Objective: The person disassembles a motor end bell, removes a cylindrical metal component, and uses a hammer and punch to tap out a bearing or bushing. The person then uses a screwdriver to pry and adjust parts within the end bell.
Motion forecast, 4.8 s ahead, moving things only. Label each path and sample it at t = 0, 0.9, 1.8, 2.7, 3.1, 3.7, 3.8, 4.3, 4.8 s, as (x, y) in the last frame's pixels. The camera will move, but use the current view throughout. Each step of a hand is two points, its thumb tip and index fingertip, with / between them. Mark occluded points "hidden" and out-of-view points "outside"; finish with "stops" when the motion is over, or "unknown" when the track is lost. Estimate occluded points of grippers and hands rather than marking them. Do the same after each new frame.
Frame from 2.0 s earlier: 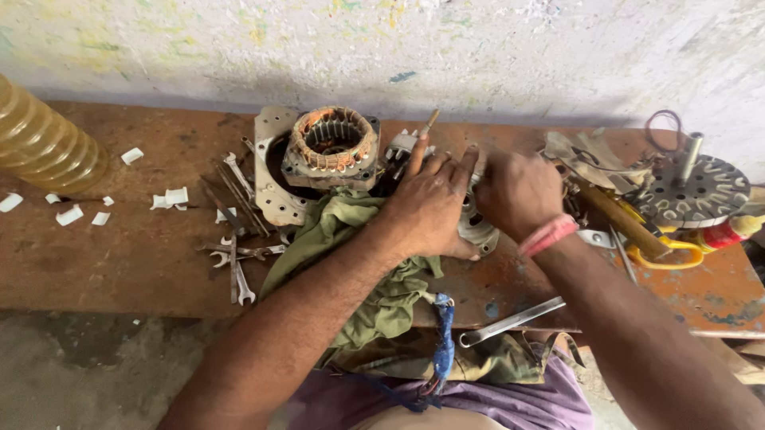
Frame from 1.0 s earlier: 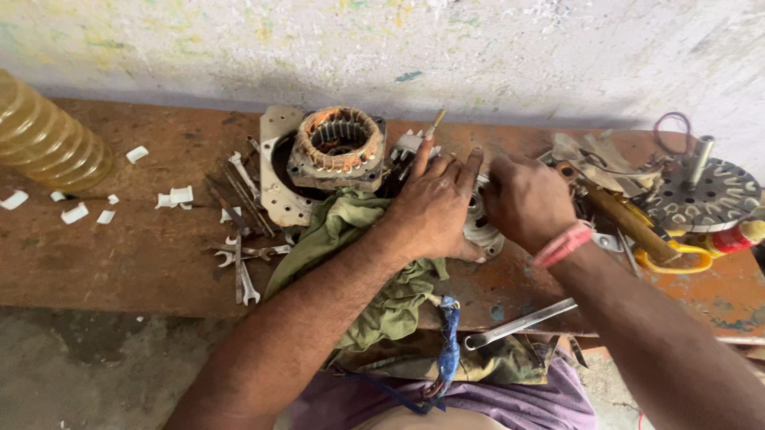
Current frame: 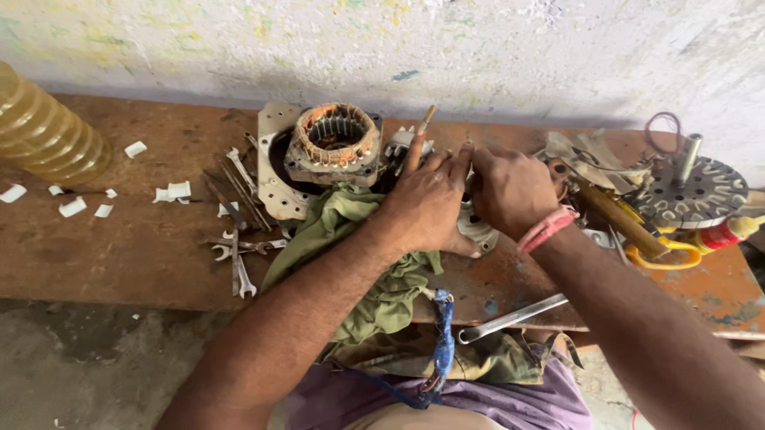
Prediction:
left hand: (477, 263)/(460, 147) (475, 260)/(472, 146) (482, 250)/(488, 132) (484, 253)/(480, 132) (483, 254)/(477, 132) (484, 254)/(476, 132) (478, 253)/(476, 135) (483, 256)/(474, 139) (481, 254)/(469, 138)
right hand: (486, 178)/(488, 170) (506, 194)/(509, 196) (508, 202)/(504, 196) (489, 188)/(497, 185) (496, 182)/(495, 187) (491, 197)/(499, 201) (497, 193)/(500, 195) (488, 181)/(493, 184) (490, 185)/(496, 190)

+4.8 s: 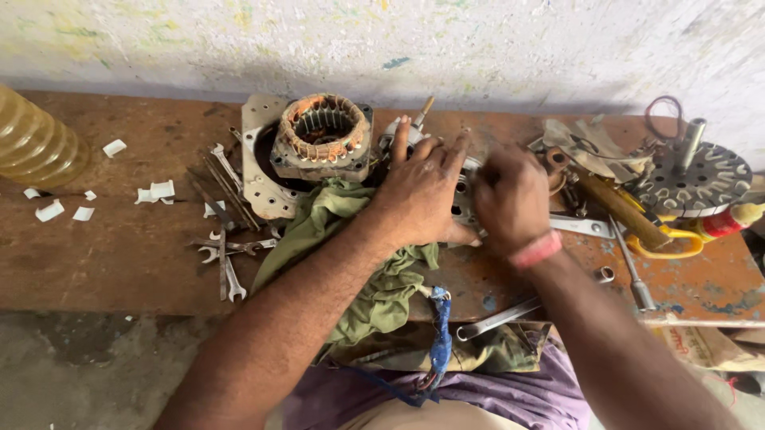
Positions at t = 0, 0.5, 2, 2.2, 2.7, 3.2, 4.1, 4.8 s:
round silver motor end bell: (461, 201) (464, 198) (469, 197) (466, 200) (468, 199) (475, 210) (472, 201) (474, 202)
left hand: (475, 250)/(461, 131) (472, 249)/(460, 130) (476, 249)/(466, 130) (476, 251)/(463, 135) (477, 247)/(467, 135) (489, 193)/(496, 175) (464, 252)/(498, 151) (486, 250)/(473, 149)
right hand: (484, 179)/(490, 183) (481, 183)/(490, 185) (486, 180)/(493, 179) (487, 172)/(497, 175) (492, 166)/(499, 167) (501, 182)/(505, 181) (505, 204)/(510, 201) (508, 189)/(508, 191)

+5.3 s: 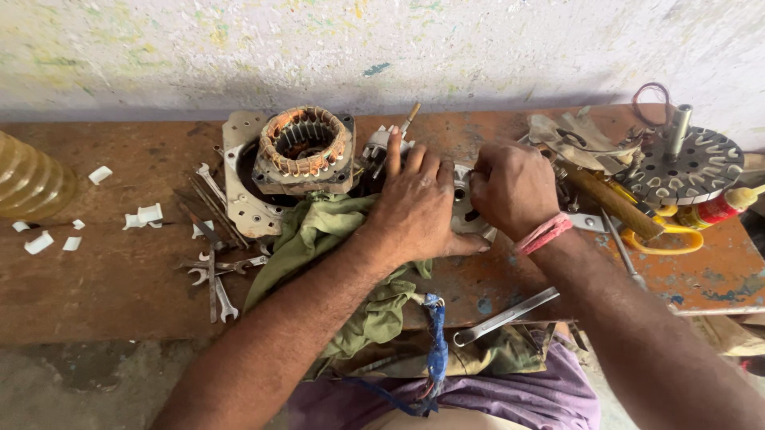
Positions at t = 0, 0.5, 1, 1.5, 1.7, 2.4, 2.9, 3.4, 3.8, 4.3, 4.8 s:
small piece of green sandpaper: hidden hidden hidden hidden hidden (493, 163) (489, 202) hidden hidden hidden hidden
left hand: (481, 255)/(434, 165) (484, 252)/(439, 160) (479, 254)/(435, 163) (479, 252)/(436, 168) (476, 252)/(431, 168) (476, 189)/(465, 145) (472, 193)/(479, 189) (469, 256)/(457, 143) (473, 252)/(447, 143) stops
right hand: (487, 177)/(489, 179) (481, 172)/(487, 178) (488, 165)/(491, 177) (471, 185)/(469, 183) (467, 176)/(476, 174) (520, 145)/(524, 146) (501, 193)/(489, 189) (498, 198)/(475, 174) (494, 192)/(464, 196) (469, 220)/(461, 173) (467, 224)/(455, 176)

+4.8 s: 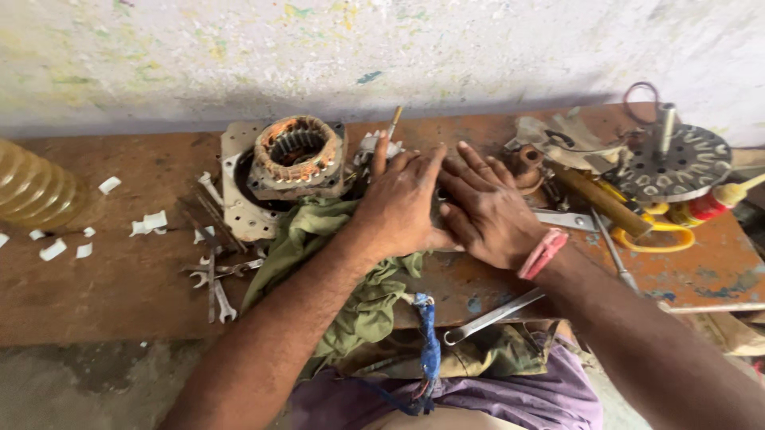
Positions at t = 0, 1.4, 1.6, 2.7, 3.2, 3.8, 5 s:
small piece of green sandpaper: hidden (459, 184) (459, 186) (455, 196) (509, 200) hidden hidden
left hand: (459, 248)/(437, 145) (454, 248)/(434, 140) (457, 249)/(433, 143) (452, 254)/(443, 149) (438, 262)/(456, 156) (439, 269)/(454, 158) (443, 266)/(447, 149)
right hand: (453, 221)/(441, 175) (451, 223)/(460, 175) (448, 208)/(450, 163) (474, 218)/(471, 201) (506, 209)/(506, 200) (463, 187)/(483, 193) (468, 200)/(483, 207)

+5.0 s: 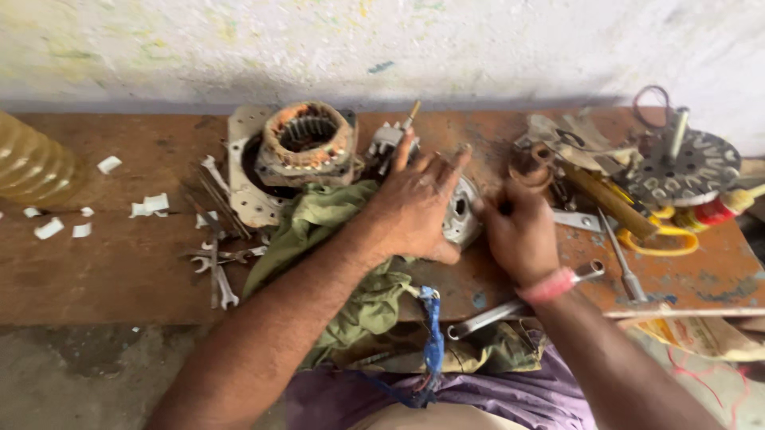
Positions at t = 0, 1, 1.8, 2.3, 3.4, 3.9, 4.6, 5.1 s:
right hand: (478, 198)/(493, 205) (474, 178)/(490, 182) (465, 172)/(482, 176) (483, 184)/(492, 185) (479, 224)/(486, 200) (486, 211)/(492, 212) (483, 200)/(486, 203) (484, 198)/(491, 205)

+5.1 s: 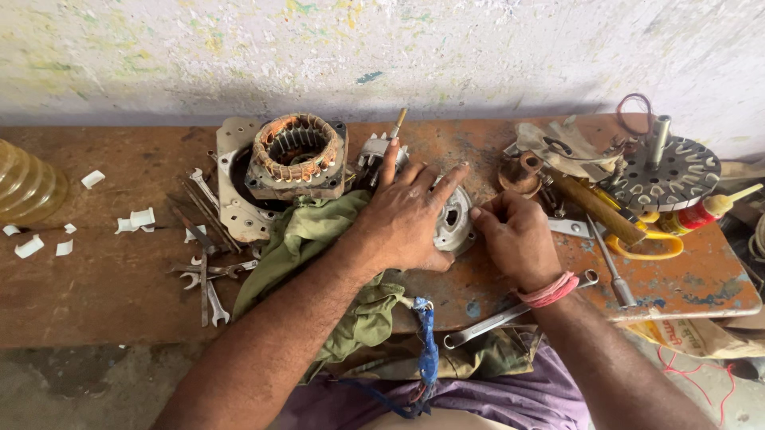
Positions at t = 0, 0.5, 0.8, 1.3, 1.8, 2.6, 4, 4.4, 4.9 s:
left hand: (440, 268)/(460, 162) (438, 272)/(454, 158) (441, 269)/(453, 154) (436, 270)/(454, 157) (439, 275)/(450, 152) (440, 269)/(442, 145) stops
right hand: (476, 208)/(483, 214) (469, 193)/(482, 195) (469, 195)/(481, 196) (461, 191)/(469, 191) (459, 189)/(463, 185) (456, 183)/(459, 180) (457, 190)/(466, 188) (454, 182)/(463, 178) (459, 189)/(466, 186)

